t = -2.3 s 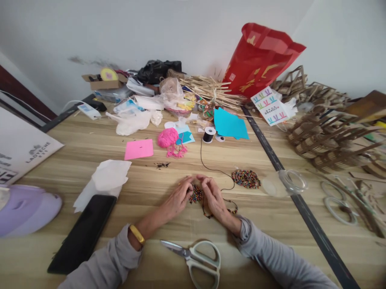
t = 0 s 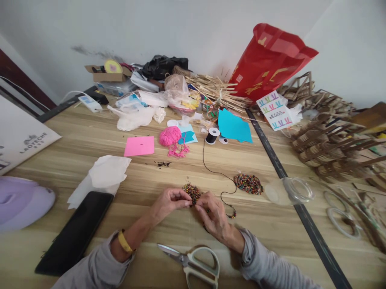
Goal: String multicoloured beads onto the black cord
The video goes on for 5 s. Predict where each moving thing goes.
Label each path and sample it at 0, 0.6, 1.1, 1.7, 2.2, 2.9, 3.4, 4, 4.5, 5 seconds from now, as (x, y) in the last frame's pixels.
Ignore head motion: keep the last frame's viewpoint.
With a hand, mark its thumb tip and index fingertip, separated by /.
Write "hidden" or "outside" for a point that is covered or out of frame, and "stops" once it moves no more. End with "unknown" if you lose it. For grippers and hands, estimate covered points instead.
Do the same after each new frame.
left hand: (192, 205)/(190, 201) (195, 209)/(191, 204) (195, 208)/(191, 204) (195, 209)/(191, 204) (195, 210)/(191, 204) (194, 210)/(191, 205) (194, 210)/(191, 206) (195, 214)/(189, 208) stops

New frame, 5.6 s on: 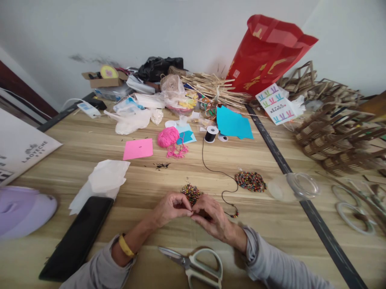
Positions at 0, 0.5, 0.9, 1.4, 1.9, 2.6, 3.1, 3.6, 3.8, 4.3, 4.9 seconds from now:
black cord with beads: (192, 213) (189, 223) stops
small bead: hidden hidden hidden hidden hidden (182, 195) (185, 200) (189, 209) stops
left hand: (194, 216)/(190, 213) (193, 213)/(189, 213) (194, 214)/(189, 213) (191, 209)/(188, 210) (181, 193)/(183, 195) (180, 196)/(182, 199) (185, 201)/(184, 201) (191, 213)/(189, 211) stops
right hand: (193, 218)/(193, 215) (197, 230)/(200, 223) (194, 215)/(193, 216) (195, 212)/(193, 215) (196, 211)/(194, 214) (196, 211)/(193, 213) (197, 208)/(196, 213) (197, 209)/(195, 214) stops

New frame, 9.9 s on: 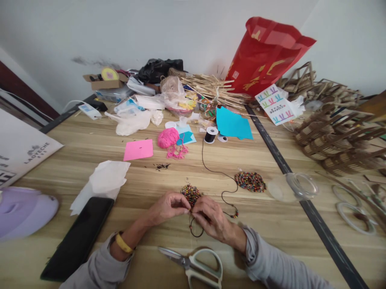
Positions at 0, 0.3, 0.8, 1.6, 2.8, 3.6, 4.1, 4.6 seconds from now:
left hand: (191, 214)/(190, 211) (191, 214)/(190, 212) (191, 214)/(189, 212) (192, 215)/(187, 211) (191, 212)/(187, 212) (189, 210)/(186, 211) (185, 199)/(182, 200) (180, 193)/(180, 193)
right hand: (195, 214)/(193, 217) (195, 215)/(192, 218) (194, 215)/(192, 217) (192, 216)/(192, 216) (193, 226)/(193, 216) (195, 213)/(192, 216) (195, 211)/(192, 214) (195, 209)/(192, 213)

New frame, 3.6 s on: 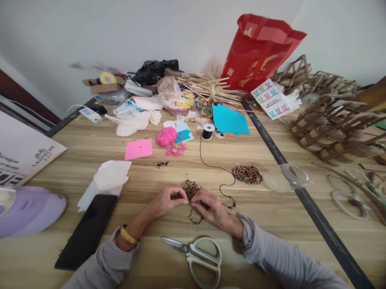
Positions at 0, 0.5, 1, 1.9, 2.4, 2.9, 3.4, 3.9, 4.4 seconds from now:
small bead: hidden hidden (179, 187) (186, 197) (187, 203) stops
left hand: (188, 202)/(186, 203) (184, 192)/(182, 194) (180, 187)/(179, 188) (186, 199)/(186, 199) (188, 206)/(187, 203) (188, 208)/(188, 203) (188, 208)/(187, 204) (189, 208)/(187, 206) (189, 208)/(187, 207)

